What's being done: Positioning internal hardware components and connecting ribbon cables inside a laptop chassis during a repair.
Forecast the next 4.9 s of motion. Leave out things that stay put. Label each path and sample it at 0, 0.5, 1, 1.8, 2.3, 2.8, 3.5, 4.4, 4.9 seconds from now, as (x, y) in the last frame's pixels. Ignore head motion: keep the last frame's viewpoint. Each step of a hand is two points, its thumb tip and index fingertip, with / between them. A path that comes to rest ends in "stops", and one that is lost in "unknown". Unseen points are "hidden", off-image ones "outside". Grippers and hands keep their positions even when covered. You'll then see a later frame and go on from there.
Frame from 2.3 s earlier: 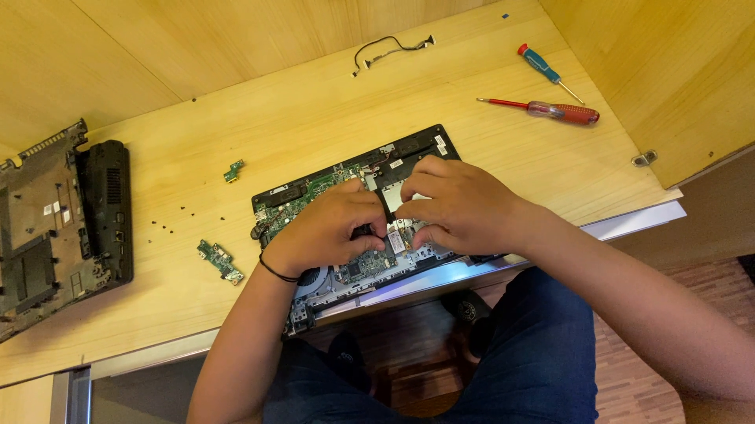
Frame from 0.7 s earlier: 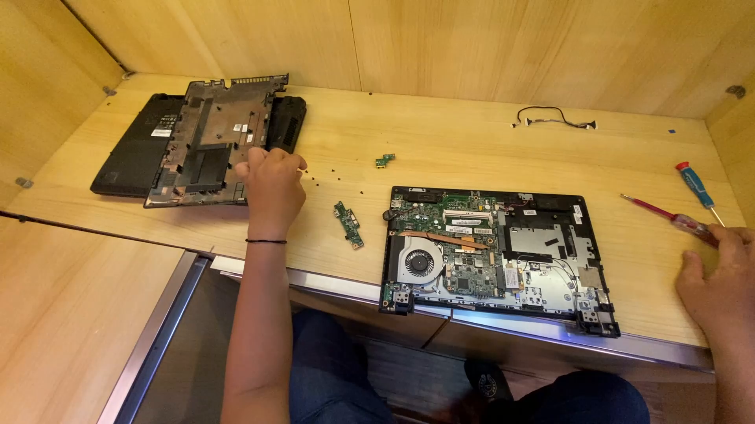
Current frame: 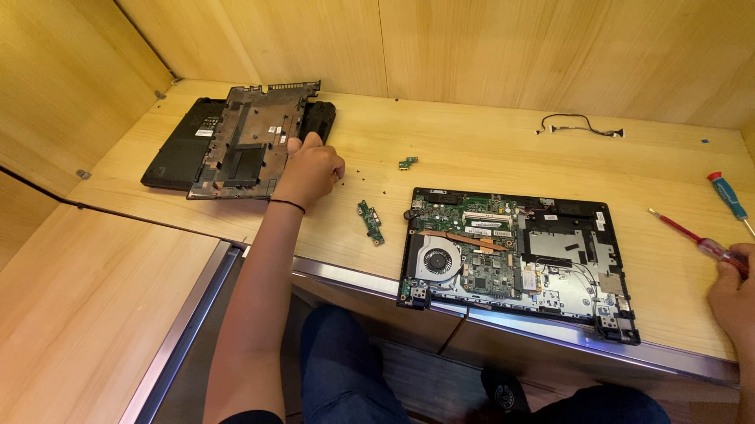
red screwdriver: (709, 247) outside (677, 311) (641, 349) (669, 387) (640, 375) (647, 368) (708, 368) (695, 350)
long green circuit board with ports: (370, 223) (370, 223) (370, 223) (370, 223) (370, 223) (370, 223) (370, 223) (351, 213) (353, 213)
tiny black screw: hidden (345, 180) (454, 229) (542, 295) (546, 319) (538, 335) (548, 330) (619, 325) (599, 313)
left hand: (322, 176)/(333, 184) (338, 179)/(341, 178) (448, 228)/(447, 224) (534, 287)/(538, 289) (541, 313)/(543, 317) (536, 335)/(534, 331) (500, 337)/(504, 328) (333, 221)/(336, 213) (334, 224)/(338, 216)
right hand: (725, 267)/(731, 250) outside (698, 342)/(717, 327) (678, 383)/(688, 370) (654, 402)/(753, 423) (657, 395)/(734, 391) (671, 379)/(749, 385) (741, 374)/outside (727, 357)/outside

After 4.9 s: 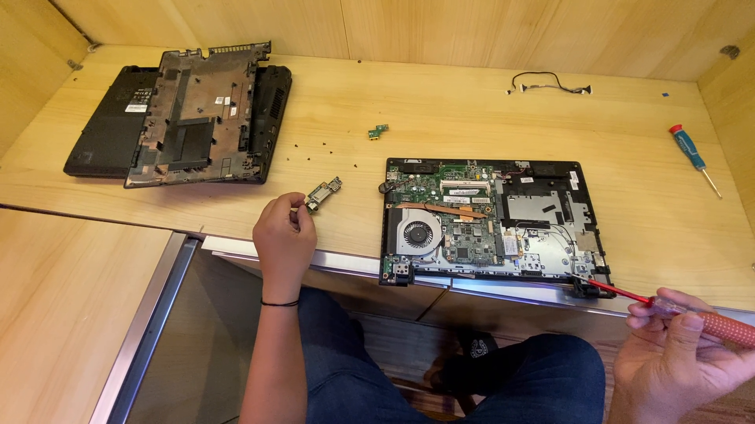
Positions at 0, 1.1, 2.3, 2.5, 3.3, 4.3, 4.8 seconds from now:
red screwdriver: (668, 306) (604, 234) (570, 226) (560, 229) (554, 219) stops
tiny black screw: (574, 277) (525, 252) (520, 255) (517, 258) hidden hidden hidden
left hand: (300, 210)/(304, 200) (324, 220)/(330, 209) (488, 276)/(512, 253) (494, 272)/(508, 258) (546, 236)/(559, 220) (546, 233)/(547, 214) (548, 231)/(548, 205)
right hand: (694, 309)/(737, 318) (596, 236)/(655, 195) (559, 230)/(597, 179) (546, 233)/(576, 189) (599, 216)/(543, 208) (597, 222)/(539, 208) (599, 223)/(548, 214)

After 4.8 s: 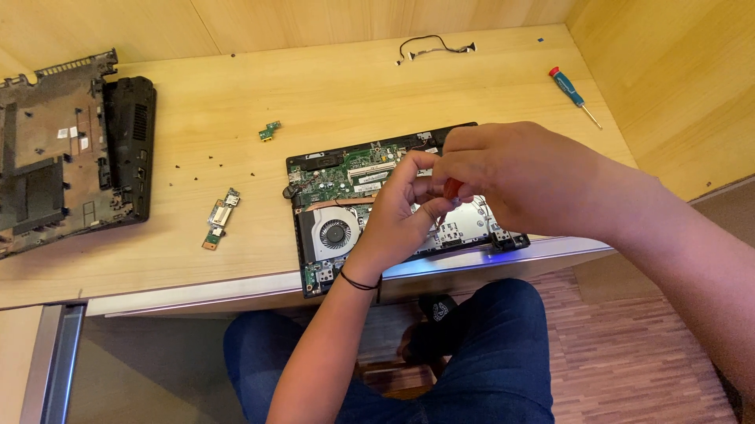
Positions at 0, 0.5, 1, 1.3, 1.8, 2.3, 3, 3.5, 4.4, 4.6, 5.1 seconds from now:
open laptop chassis with motherboard: (401, 205) (401, 205) (401, 205) (401, 205) (401, 205) (401, 205) (401, 205) (401, 205) (425, 178) (431, 193) (447, 176)
red screwdriver: (452, 190) (423, 187) (467, 194) (493, 198) (536, 204) (507, 257) (458, 348) (595, 190) (582, 234) stops
left hand: (451, 202)/(444, 177) (454, 201)/(459, 191) (443, 216)/(451, 226) (442, 214)/(444, 219) (456, 213)/(459, 200) (462, 215)/(457, 205) (443, 264)/(431, 223) (318, 284)/(322, 259) (322, 249)/(331, 231) (325, 284)/(332, 264) (313, 277)/(314, 239)
right hand: (492, 184)/(444, 187) (493, 198)/(438, 186) (464, 223)/(423, 204) (420, 210)/(433, 210) (487, 193)/(460, 199) (429, 179)/(482, 181) (467, 203)/(466, 206) (572, 169)/(572, 159) (542, 188)/(522, 155) (546, 231)/(543, 165) (545, 248)/(557, 180)

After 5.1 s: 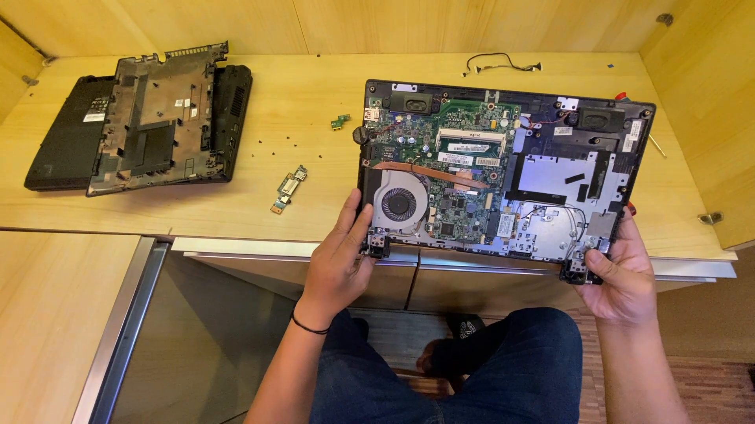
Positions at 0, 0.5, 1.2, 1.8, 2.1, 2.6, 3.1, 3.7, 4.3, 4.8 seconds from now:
open laptop chassis with motherboard: (498, 177) (501, 175) (499, 140) (492, 151) (489, 142) (490, 142) (477, 165) (465, 189) stops
left hand: (360, 250)/(370, 211) (380, 252)/(353, 194) (397, 196)/(360, 138) (398, 202)/(361, 148) (398, 194)/(363, 143) (407, 199)/(368, 147) (400, 211)/(363, 169) (373, 219)/(353, 185) (388, 267)/(378, 222) (402, 263)/(395, 231)
right hand: (588, 255)/(609, 193) (588, 247)/(612, 189) (570, 205)/(596, 147) (570, 204)/(591, 152) (570, 201)/(591, 147) (582, 195)/(597, 154) (578, 195)/(584, 166) (580, 197)/(572, 186) (590, 198)/(575, 195) (596, 201)/(580, 196)

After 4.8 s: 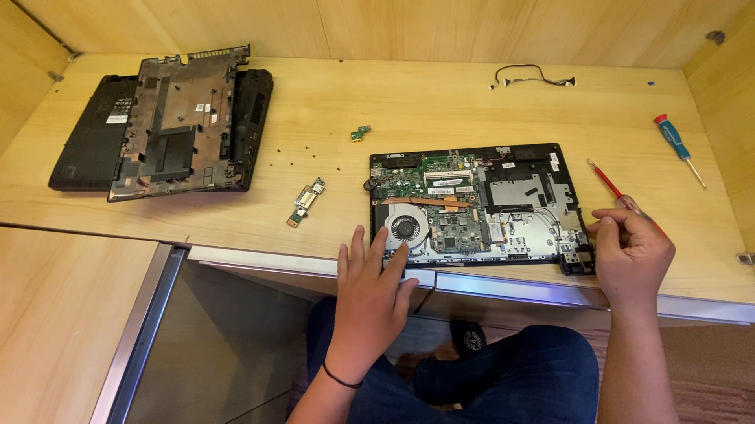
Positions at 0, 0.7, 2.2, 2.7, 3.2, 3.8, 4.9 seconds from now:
red screwdriver: (625, 201) (633, 187) (618, 163) stops
small blue screwdriver with red cap: (678, 147) (678, 147) (686, 139) (689, 133) (739, 128) (733, 134) (705, 138)
small green circuit board: (360, 133) (360, 133) (365, 128) (359, 127) (360, 136) (351, 130) (369, 110)
left hand: (414, 281)/(407, 248) (421, 261)/(421, 238) (360, 139)/(360, 133) (358, 140)/(355, 133) (350, 141)/(352, 134) (346, 139)/(344, 133) (363, 116)/(356, 119)
right hand: (613, 221)/(597, 216) (645, 207)/(638, 184) (673, 159)/(682, 141) (699, 163)/(689, 142) (716, 154)/(731, 142) (701, 146)/outside (708, 136)/(735, 135)

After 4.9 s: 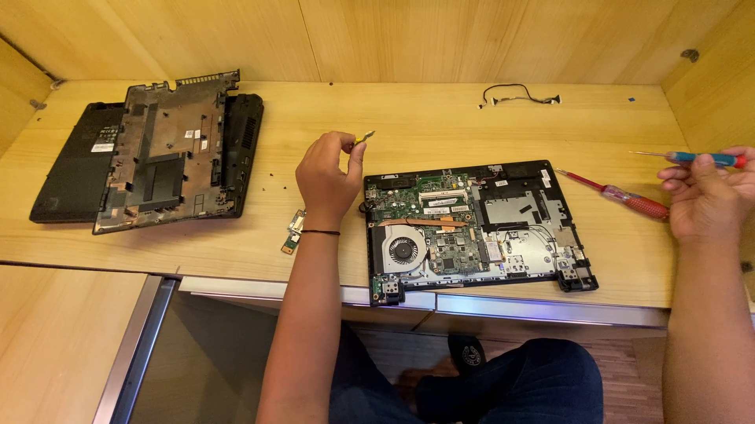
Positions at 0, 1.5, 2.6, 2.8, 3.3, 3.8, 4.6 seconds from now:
small blue screwdriver with red cap: (691, 158) (671, 178) (643, 203) stops
long green circuit board with ports: (295, 231) (295, 231) (295, 231) (295, 231) (295, 234) (302, 240) (389, 316)
small green circuit board: (365, 138) (353, 151) (343, 160) stops
left hand: (359, 144)/(352, 147) (346, 155)/(340, 162) (376, 281)/(384, 269) (373, 285)/(387, 273) (289, 260)/(279, 249) (289, 268)/(288, 261) (368, 347)/(364, 339)
right hand: (693, 155)/(719, 153) (689, 182)/(688, 169) (635, 188)/(647, 174) (644, 190)/(653, 177) unknown

